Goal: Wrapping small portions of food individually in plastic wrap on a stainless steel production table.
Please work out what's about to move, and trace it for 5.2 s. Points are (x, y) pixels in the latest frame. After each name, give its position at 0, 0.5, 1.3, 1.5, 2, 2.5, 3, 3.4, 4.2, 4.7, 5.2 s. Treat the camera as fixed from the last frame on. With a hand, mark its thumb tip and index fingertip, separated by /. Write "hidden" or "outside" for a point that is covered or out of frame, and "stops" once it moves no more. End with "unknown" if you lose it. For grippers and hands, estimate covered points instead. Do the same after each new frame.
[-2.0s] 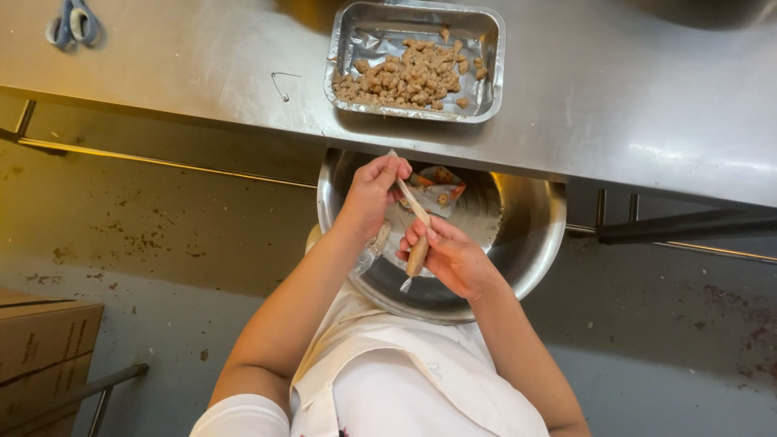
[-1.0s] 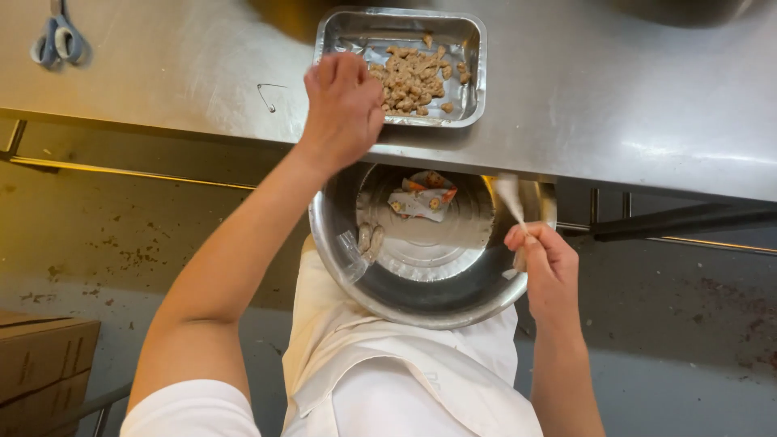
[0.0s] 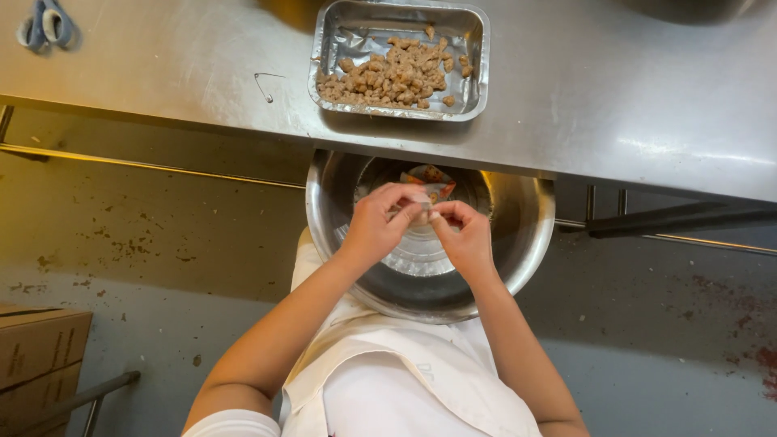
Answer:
plastic-wrapped food roll: (424, 215) (423, 250) (450, 240) (448, 251) (449, 234) (449, 222) hidden hidden hidden hidden hidden
plastic-wrapped food roll: hidden hidden hidden hidden hidden hidden (362, 240) (389, 254) (412, 251) (510, 242) (417, 213)
white cloth with orange print: (429, 185) (429, 185) (429, 185) (429, 185) (446, 243) (424, 189) (417, 186) stops
left hand: (424, 205)/(425, 198) (414, 238)/(414, 235) (441, 233)/(441, 233) (445, 205)/(450, 206) (448, 230)/(447, 220) (449, 226)/(439, 181) (352, 184)/(359, 159) (380, 164)/(388, 185) (407, 251)/(401, 251) (411, 117)/(419, 67) (407, 215)/(414, 221)
right hand: (431, 217)/(429, 209) (423, 237)/(426, 230) (452, 241)/(448, 235) (450, 230)/(442, 230) (452, 232)/(444, 239) (463, 215)/(452, 206) (373, 232)/(367, 229) (399, 217)/(392, 225) (415, 252)/(414, 260) (511, 237)/(498, 243) (436, 209)/(432, 207)

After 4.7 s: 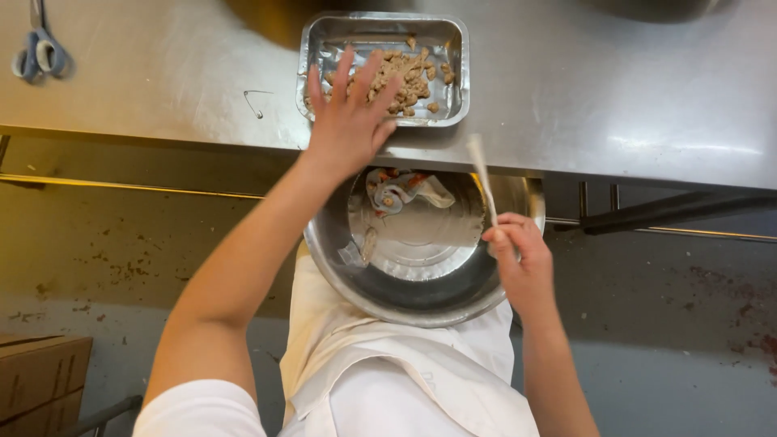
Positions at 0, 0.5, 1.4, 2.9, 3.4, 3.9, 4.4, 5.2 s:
plastic-wrapped food roll: (497, 238) (406, 216) (410, 260) (472, 224) hidden hidden hidden hidden
plastic-wrapped food roll: (367, 244) hidden hidden hidden (355, 250) (383, 253) (404, 251) (489, 242)
white cloth with orange print: (407, 191) (407, 191) (407, 191) (429, 226) (409, 209) stops
left hand: (395, 122)/(399, 74) (398, 219)/(405, 224) (405, 259)/(407, 253) (435, 211)/(433, 188) (307, 77)/(295, 17) (371, 172)/(382, 190) (393, 237)/(407, 214) (414, 206)/(418, 173)
right hand: (497, 233)/(485, 239) (425, 211)/(421, 208) (412, 251)/(417, 246) (484, 213)/(474, 207) (356, 252)/(351, 252) (391, 226)/(381, 230) (401, 226)/(394, 236) (483, 240)/(479, 245)

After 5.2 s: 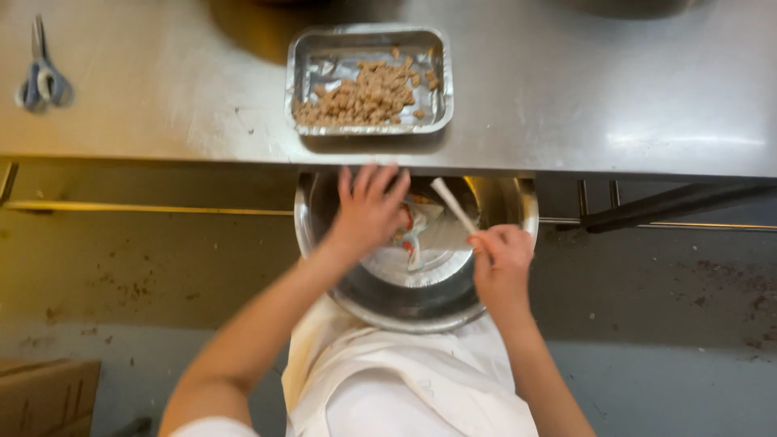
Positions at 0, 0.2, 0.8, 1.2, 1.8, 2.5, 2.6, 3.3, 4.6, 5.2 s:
plastic-wrapped food roll: (478, 240) (427, 244) (409, 237) (411, 260) (434, 254) (430, 246) (421, 253) hidden hidden hidden
white cloth with orange print: (415, 227) (415, 227) (415, 227) (415, 227) (415, 227) (433, 227) (423, 226) (402, 208) stops
left hand: (406, 209)/(408, 177) (422, 235)/(431, 243) (410, 238)/(406, 227) (403, 258)/(401, 254) (425, 230)/(425, 226) (429, 227)/(428, 230) (423, 221)/(425, 225) unknown
right hand: (475, 239)/(472, 245) (417, 234)/(413, 235) (419, 239)/(418, 233) (414, 256)/(419, 250) (436, 244)/(425, 243) (434, 244)/(431, 253) (421, 256)/(415, 259) (462, 128)/(464, 114) (477, 113)/(483, 97) (607, 13)/(611, 10)

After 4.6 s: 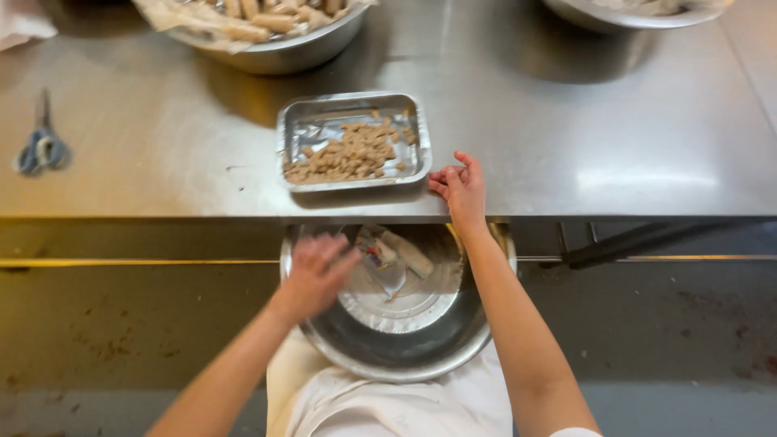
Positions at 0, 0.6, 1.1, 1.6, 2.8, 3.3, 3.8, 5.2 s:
white cloth with orange print: (390, 257) (393, 259) (392, 264) (395, 261) (398, 264) hidden hidden (405, 203)
wide shallow steel bowl: (635, 6) (635, 6) outside (598, 53) (578, 80) (578, 80) (578, 80) (585, 291)
left hand: (343, 275)/(358, 252) (387, 299)/(389, 246) (384, 301)/(382, 250) (386, 294)/(382, 252) (402, 284)/(384, 250) unknown
right hand: (452, 169)/(457, 155) (558, 83)/(562, 80) (589, 12)/(588, 16) (622, 125)/(634, 131) (722, 132)/(718, 133) outside (726, 26)/(740, 13) unknown

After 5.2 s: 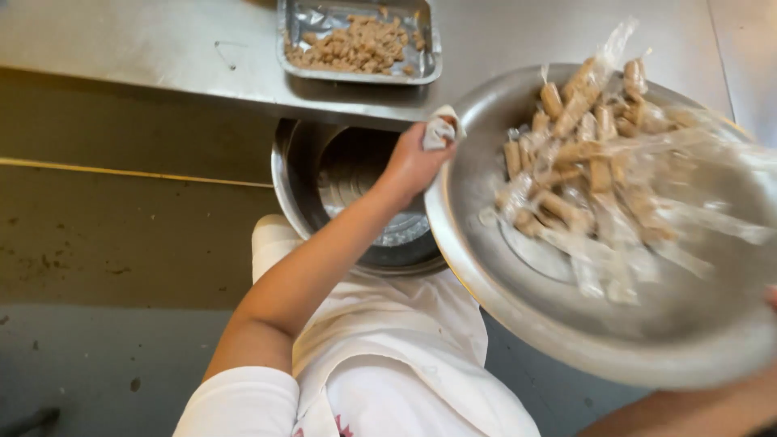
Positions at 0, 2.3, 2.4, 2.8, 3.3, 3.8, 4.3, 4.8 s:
white cloth with orange print: (441, 129) (426, 256) (439, 247) (430, 245) (420, 243) (429, 185) (404, 172) (404, 172)
wide shallow steel bowl: (613, 225) (671, 58) (679, 13) outside outside outside outside outside
left hand: (460, 152)/(444, 134) (406, 279)/(408, 241) (409, 268)/(414, 246) unknown

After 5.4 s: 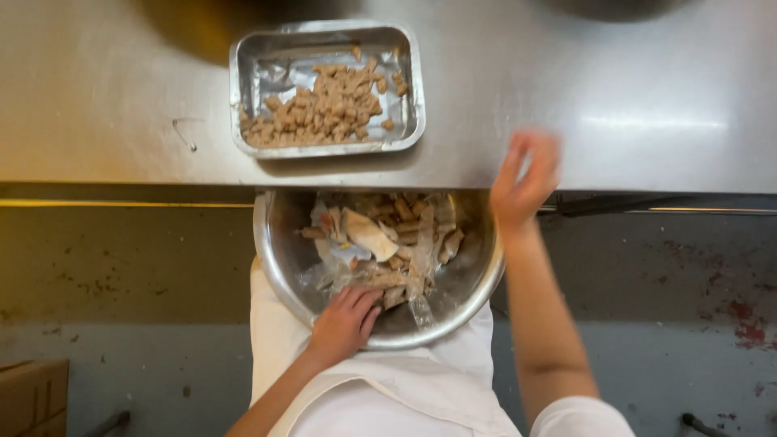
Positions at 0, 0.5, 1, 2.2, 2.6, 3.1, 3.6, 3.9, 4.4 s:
plastic-wrapped food roll: hidden (413, 273) (392, 306) (435, 288) (416, 280) (368, 275) (383, 284) (382, 293) (412, 304)
left hand: (378, 308)/(381, 291) (416, 275)/(416, 262) (403, 255)/(404, 245) (380, 233)/(378, 228) (366, 246)/(347, 211) (359, 259)/(367, 266) (375, 289)/(375, 293) (374, 290)/(378, 288) (392, 271)/(401, 270)
right hand: (514, 139)/(514, 129) (418, 267)/(417, 265) (402, 262)/(389, 265) (434, 287)/(427, 298) (414, 272)/(415, 279) (372, 271)/(371, 270) (392, 278)/(388, 270) (385, 283)/(390, 280) (418, 276)/(407, 273)

